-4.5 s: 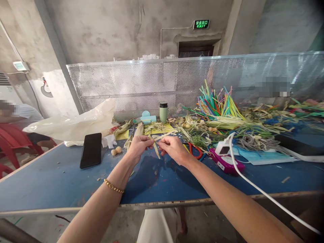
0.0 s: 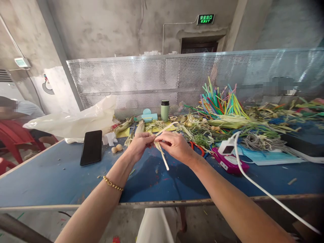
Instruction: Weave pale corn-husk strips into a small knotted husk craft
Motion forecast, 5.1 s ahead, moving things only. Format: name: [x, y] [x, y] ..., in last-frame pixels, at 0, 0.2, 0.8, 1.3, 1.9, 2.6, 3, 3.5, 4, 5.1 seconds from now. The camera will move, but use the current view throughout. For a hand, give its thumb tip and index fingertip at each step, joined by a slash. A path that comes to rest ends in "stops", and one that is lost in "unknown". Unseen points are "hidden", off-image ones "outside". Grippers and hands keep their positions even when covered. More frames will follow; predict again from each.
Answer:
pale woven corn-husk strips: [156, 138] [157, 139] [158, 140] [160, 141] [159, 145] [160, 142] [160, 142] [158, 142] [155, 142] [154, 143]
left hand: [159, 137]/[154, 142] [159, 137]/[155, 143] [163, 139]/[157, 146] [165, 144]/[158, 148] [162, 150]/[157, 154] [163, 143]/[159, 147] [164, 143]/[158, 147] [164, 147]/[159, 147] [159, 144]/[154, 145] [158, 145]/[154, 146]
right hand: [158, 141]/[154, 143] [158, 141]/[157, 144] [159, 139]/[162, 142] [161, 138]/[163, 139] [161, 142]/[164, 143] [161, 139]/[164, 141] [160, 139]/[163, 141] [159, 139]/[162, 140] [164, 145]/[166, 149] [162, 145]/[167, 151]

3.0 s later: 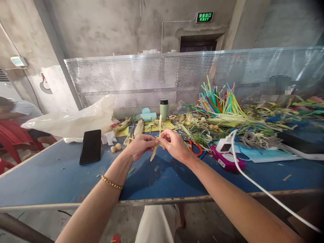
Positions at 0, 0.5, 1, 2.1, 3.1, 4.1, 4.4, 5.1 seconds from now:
left hand: [163, 142]/[157, 146] [163, 145]/[158, 146] [158, 143]/[153, 143] [157, 144]/[153, 144] [161, 143]/[157, 146] [161, 146]/[157, 149] [160, 148]/[158, 150] [161, 150]/[159, 150]
right hand: [159, 138]/[162, 139] [158, 137]/[161, 139] [163, 144]/[165, 148] [161, 144]/[166, 149] [159, 138]/[159, 143] [158, 142]/[163, 141] [155, 140]/[162, 135] [158, 138]/[159, 141]

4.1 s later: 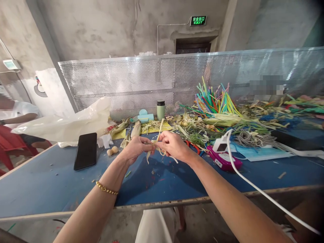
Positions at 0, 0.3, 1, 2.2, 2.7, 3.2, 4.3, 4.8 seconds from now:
right hand: [155, 143]/[160, 143] [151, 142]/[158, 137] [155, 139]/[156, 143] [155, 136]/[160, 142] [160, 135]/[165, 143] [159, 138]/[159, 142] stops

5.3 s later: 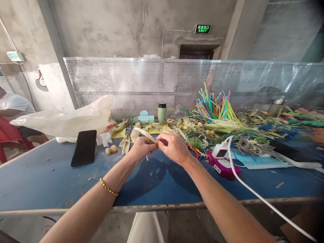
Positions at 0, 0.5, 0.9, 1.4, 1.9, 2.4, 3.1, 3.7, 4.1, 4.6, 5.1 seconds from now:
left hand: [158, 147]/[157, 148] [161, 145]/[157, 148] [161, 144]/[156, 146] [160, 139]/[156, 143] [157, 136]/[154, 140] [154, 134]/[150, 137] [159, 137]/[155, 142] [158, 137]/[153, 142] [158, 136]/[153, 142] [163, 139]/[160, 146] [165, 143]/[160, 148]
right hand: [160, 141]/[158, 144] [161, 139]/[159, 143] [160, 140]/[158, 144] [160, 139]/[157, 141] [154, 144]/[156, 151] [156, 147]/[158, 153] [157, 142]/[157, 147] [157, 143]/[158, 146] [157, 142]/[158, 145] [156, 136]/[160, 141] [159, 134]/[162, 140]

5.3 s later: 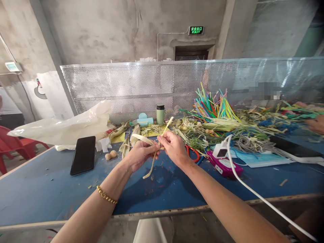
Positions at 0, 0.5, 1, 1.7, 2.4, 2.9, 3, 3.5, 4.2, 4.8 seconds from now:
pale woven corn-husk strips: [157, 144] [159, 144] [159, 154] [156, 146] [159, 151] [154, 145] stops
left hand: [164, 146]/[160, 150] [162, 144]/[160, 151] [164, 155]/[160, 156] [164, 152]/[158, 154] [163, 151]/[159, 153] [159, 142]/[156, 145] [158, 141]/[156, 146] [157, 141]/[155, 144] [156, 139]/[152, 142] [159, 142]/[155, 146]
right hand: [158, 136]/[162, 143] [159, 135]/[163, 141] [162, 133]/[162, 130] [155, 141]/[157, 146] [160, 134]/[160, 133] [155, 144]/[158, 151] [156, 145]/[158, 150] [156, 146]/[157, 149] [159, 136]/[160, 142] [153, 144]/[158, 151]

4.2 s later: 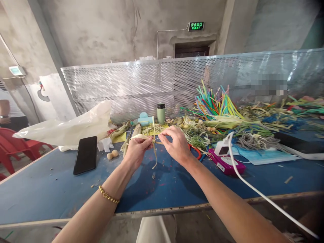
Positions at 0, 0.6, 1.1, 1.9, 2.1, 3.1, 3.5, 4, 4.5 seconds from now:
pale woven corn-husk strips: [153, 141] [154, 141] [153, 141] [159, 141] [159, 141] [157, 147] [157, 146] [157, 142] [157, 143]
left hand: [156, 138]/[153, 141] [159, 141]/[155, 145] [156, 138]/[152, 143] [163, 142]/[160, 151] [162, 142]/[161, 150] [164, 149]/[160, 155] [165, 152]/[160, 156] [160, 144]/[158, 148] [162, 149]/[159, 147]
right hand: [159, 135]/[160, 141] [154, 143]/[158, 150] [154, 145]/[160, 152] [156, 135]/[163, 141] [155, 135]/[162, 141] [159, 137]/[160, 133] [155, 144]/[158, 144] [155, 141]/[160, 145] [153, 141]/[159, 144]

